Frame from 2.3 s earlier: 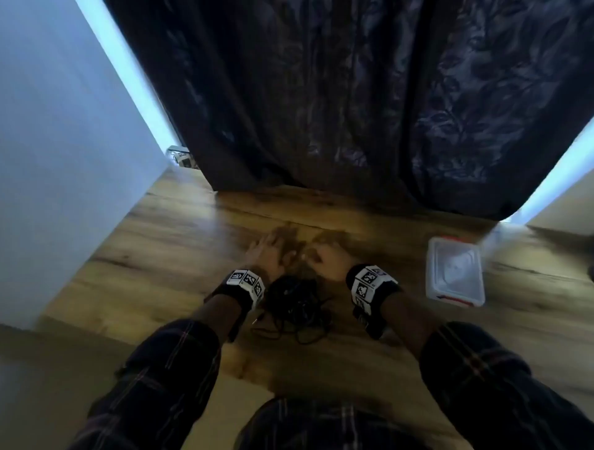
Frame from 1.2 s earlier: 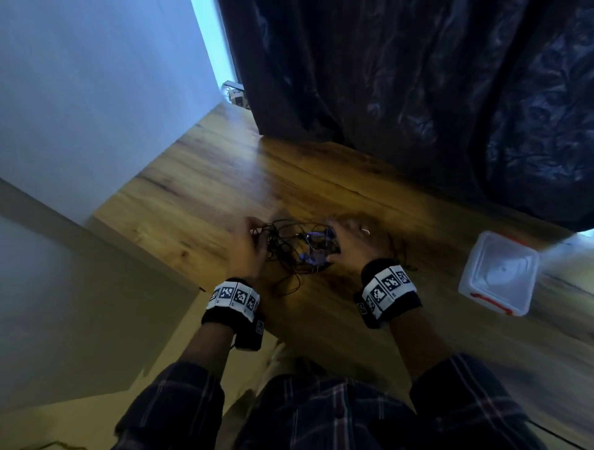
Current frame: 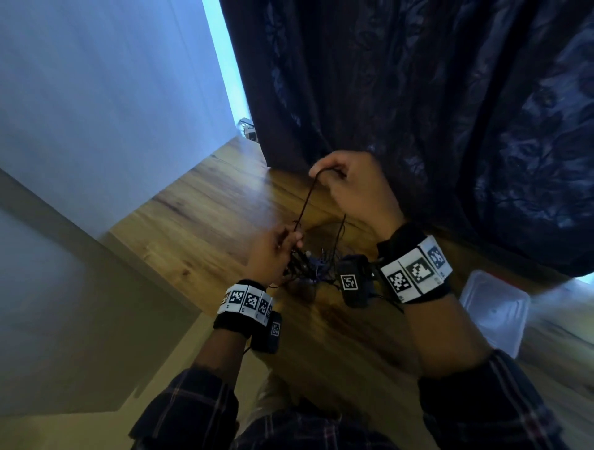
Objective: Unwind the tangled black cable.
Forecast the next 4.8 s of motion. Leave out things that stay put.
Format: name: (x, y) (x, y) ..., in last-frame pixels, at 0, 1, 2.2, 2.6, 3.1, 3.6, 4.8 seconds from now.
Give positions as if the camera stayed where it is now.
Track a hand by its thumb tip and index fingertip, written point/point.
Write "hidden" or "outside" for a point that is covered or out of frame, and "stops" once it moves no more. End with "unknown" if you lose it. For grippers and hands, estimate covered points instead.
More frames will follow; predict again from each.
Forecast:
tangled bunch of black and blue earphone cables: (309, 266) (306, 258) (312, 261) (314, 262) (318, 265) (315, 271) (314, 278)
black cable: (310, 195) (310, 214) (314, 243) (316, 242) (319, 244) (312, 241) (291, 228)
left hand: (296, 234)/(300, 237) (292, 220)/(300, 229) (301, 232)/(304, 238) (307, 248)/(309, 235) (311, 249)/(310, 242) (318, 249)/(311, 237) (278, 213)/(286, 227)
right hand: (322, 171)/(308, 169) (330, 235)/(331, 228) (329, 244)/(325, 240) (328, 246)/(325, 243) (329, 248)/(324, 243) (320, 241)/(316, 242) (300, 222)/(294, 218)

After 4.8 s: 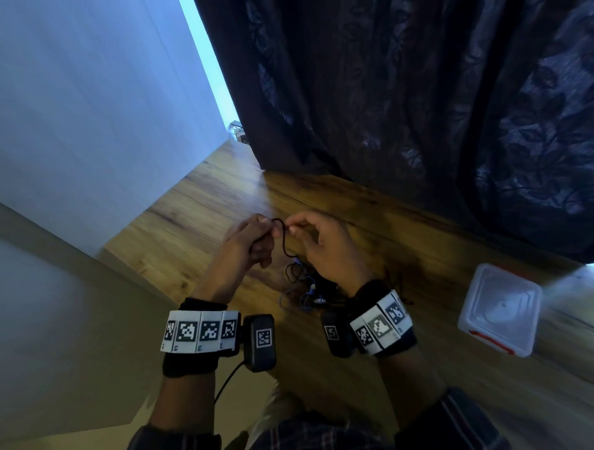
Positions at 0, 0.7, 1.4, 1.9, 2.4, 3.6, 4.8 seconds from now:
tangled bunch of black and blue earphone cables: (311, 287) (316, 275) (316, 275) (315, 259) (314, 248) (326, 244) (321, 247)
black cable: (283, 237) (233, 238) (239, 198) (226, 182) (240, 211) (253, 253) (244, 264)
left hand: (268, 222)/(277, 235) (139, 203)/(144, 198) (147, 179)/(172, 188) (141, 193)/(165, 198) (167, 200)/(190, 205) (266, 255)/(256, 253) (230, 255)/(222, 260)
right hand: (293, 229)/(286, 225) (307, 219)/(303, 218) (309, 227)/(310, 228) (316, 163)/(315, 161) (335, 140)/(327, 134) (267, 268)/(272, 250) (337, 205)/(340, 203)

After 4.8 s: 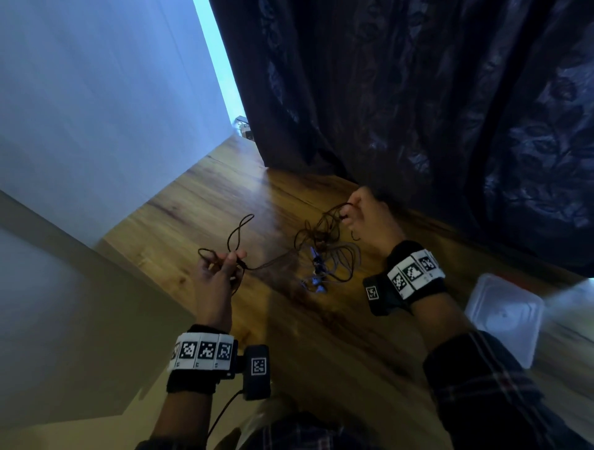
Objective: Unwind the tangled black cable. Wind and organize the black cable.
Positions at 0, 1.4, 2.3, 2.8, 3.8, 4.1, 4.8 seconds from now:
tangled bunch of black and blue earphone cables: (325, 251) (323, 283) stops
black cable: (246, 264) (325, 297) (317, 317) (272, 265) (269, 276) (284, 278) (287, 272)
left hand: (233, 255)/(224, 260) (324, 294)/(314, 288) (285, 276)/(301, 282) (271, 267)/(290, 256) (270, 261)/(270, 232) (283, 274)/(297, 280) (285, 264)/(305, 267)
right hand: (344, 208)/(346, 207) (350, 326)/(353, 325) (336, 329)/(328, 304) (284, 273)/(276, 269) (279, 320)/(281, 325) (294, 250)/(292, 248) (298, 257)/(294, 257)

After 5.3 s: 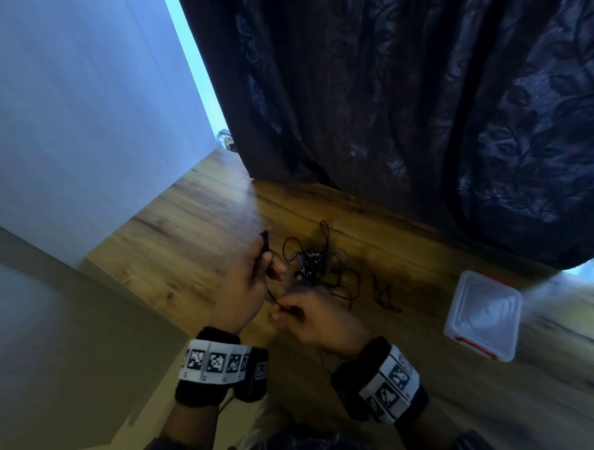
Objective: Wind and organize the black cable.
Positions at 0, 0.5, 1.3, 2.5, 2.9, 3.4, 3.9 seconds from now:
black cable: (267, 260) (283, 260) (293, 268) (307, 271) (301, 290) (298, 266) (307, 286)
left hand: (269, 253)/(283, 238) (283, 254)/(301, 243) (289, 264)/(312, 254) (312, 269)/(316, 288) (311, 275)/(322, 286) (312, 258)/(313, 273) (302, 257)/(321, 267)
right hand: (274, 314)/(270, 317) (302, 258)/(287, 252) (316, 239)/(305, 236) (315, 266)/(310, 263) (319, 266)/(310, 265) (319, 258)/(317, 257) (315, 264)/(314, 262)

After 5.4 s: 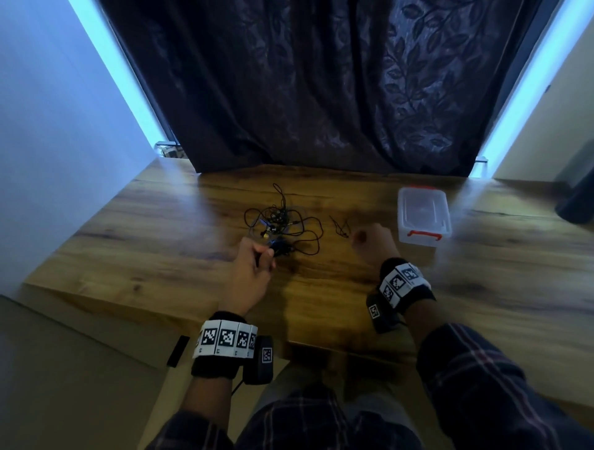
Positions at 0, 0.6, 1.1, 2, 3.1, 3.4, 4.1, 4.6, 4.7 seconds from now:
black cable: (259, 257) (258, 217) (255, 219) (273, 210) (285, 196) (284, 194) (266, 208) (256, 214) (254, 210)
black twist tie: hidden (348, 230) (347, 198) (284, 202) hidden hidden hidden hidden hidden
left hand: (270, 250)/(266, 254) (264, 205)/(261, 210) (266, 210)/(263, 212) (270, 206)/(268, 208) (273, 192)/(271, 201) (268, 195)/(254, 199) (254, 205)/(251, 208) (257, 209)/(254, 213) (259, 208)/(257, 212)
right hand: (358, 241)/(351, 244) (364, 232)/(361, 235) (356, 214)/(360, 213) (285, 207)/(285, 202) (278, 206)/(267, 196) (273, 203)/(264, 197) (261, 220)/(284, 202) (269, 212)/(292, 189) (267, 201)/(287, 179)

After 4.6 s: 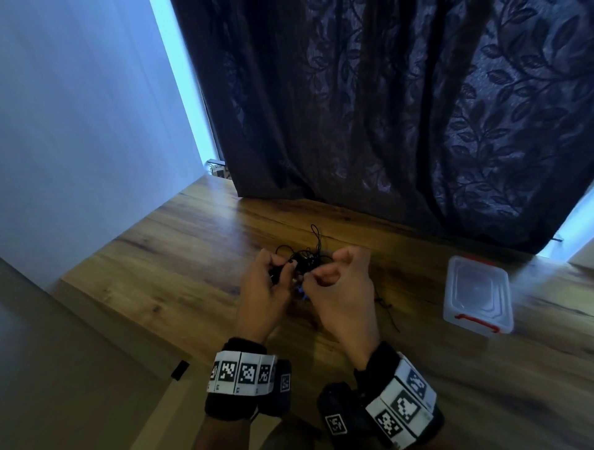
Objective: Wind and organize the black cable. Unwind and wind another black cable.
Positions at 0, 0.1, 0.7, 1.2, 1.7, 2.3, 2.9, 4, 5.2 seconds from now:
black cable: (290, 271) (289, 268) (280, 262) (280, 258) (273, 263) (269, 258) (266, 260) (279, 272) (369, 250)
black twist tie: hidden hidden (290, 253) (287, 250) (287, 248) (279, 249) (278, 248) hidden (381, 245)
left hand: (292, 264)/(287, 268) (294, 264)/(291, 267) (289, 257)/(291, 257) (284, 253)/(285, 255) (286, 255)/(286, 256) (275, 251)/(276, 253) (277, 253)/(276, 254) (292, 265)/(290, 267) (289, 291)/(288, 295)
right hand: (304, 274)/(333, 254) (305, 263)/(331, 243) (297, 267)/(292, 254) (292, 267)/(287, 253) (295, 258)/(289, 247) (285, 264)/(279, 252) (284, 260)/(278, 248) (294, 256)/(289, 255) (384, 247)/(383, 250)

